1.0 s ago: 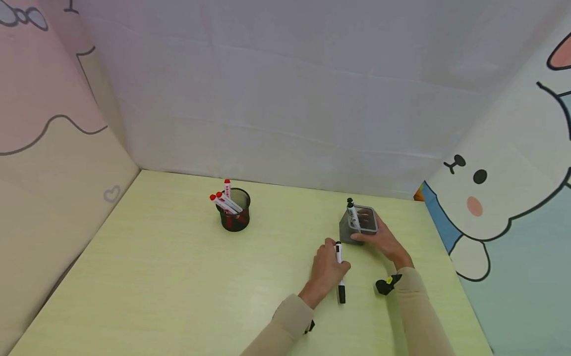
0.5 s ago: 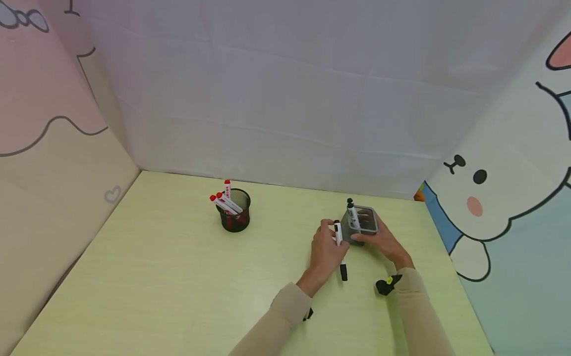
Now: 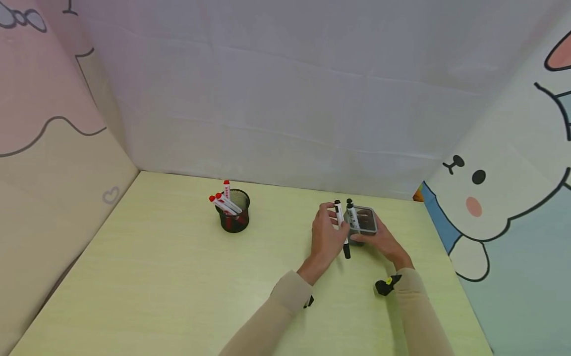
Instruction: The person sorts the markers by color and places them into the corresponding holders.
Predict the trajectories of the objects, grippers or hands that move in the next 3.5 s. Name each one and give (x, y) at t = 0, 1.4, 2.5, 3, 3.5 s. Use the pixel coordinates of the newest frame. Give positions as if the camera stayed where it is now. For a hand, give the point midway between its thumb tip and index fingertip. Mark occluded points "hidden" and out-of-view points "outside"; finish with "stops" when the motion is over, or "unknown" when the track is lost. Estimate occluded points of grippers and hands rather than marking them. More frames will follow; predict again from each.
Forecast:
white marker with black cap: (343, 228) (349, 208) (353, 218) stops
left hand: (338, 213) (343, 197) (350, 212) (349, 215) (342, 215)

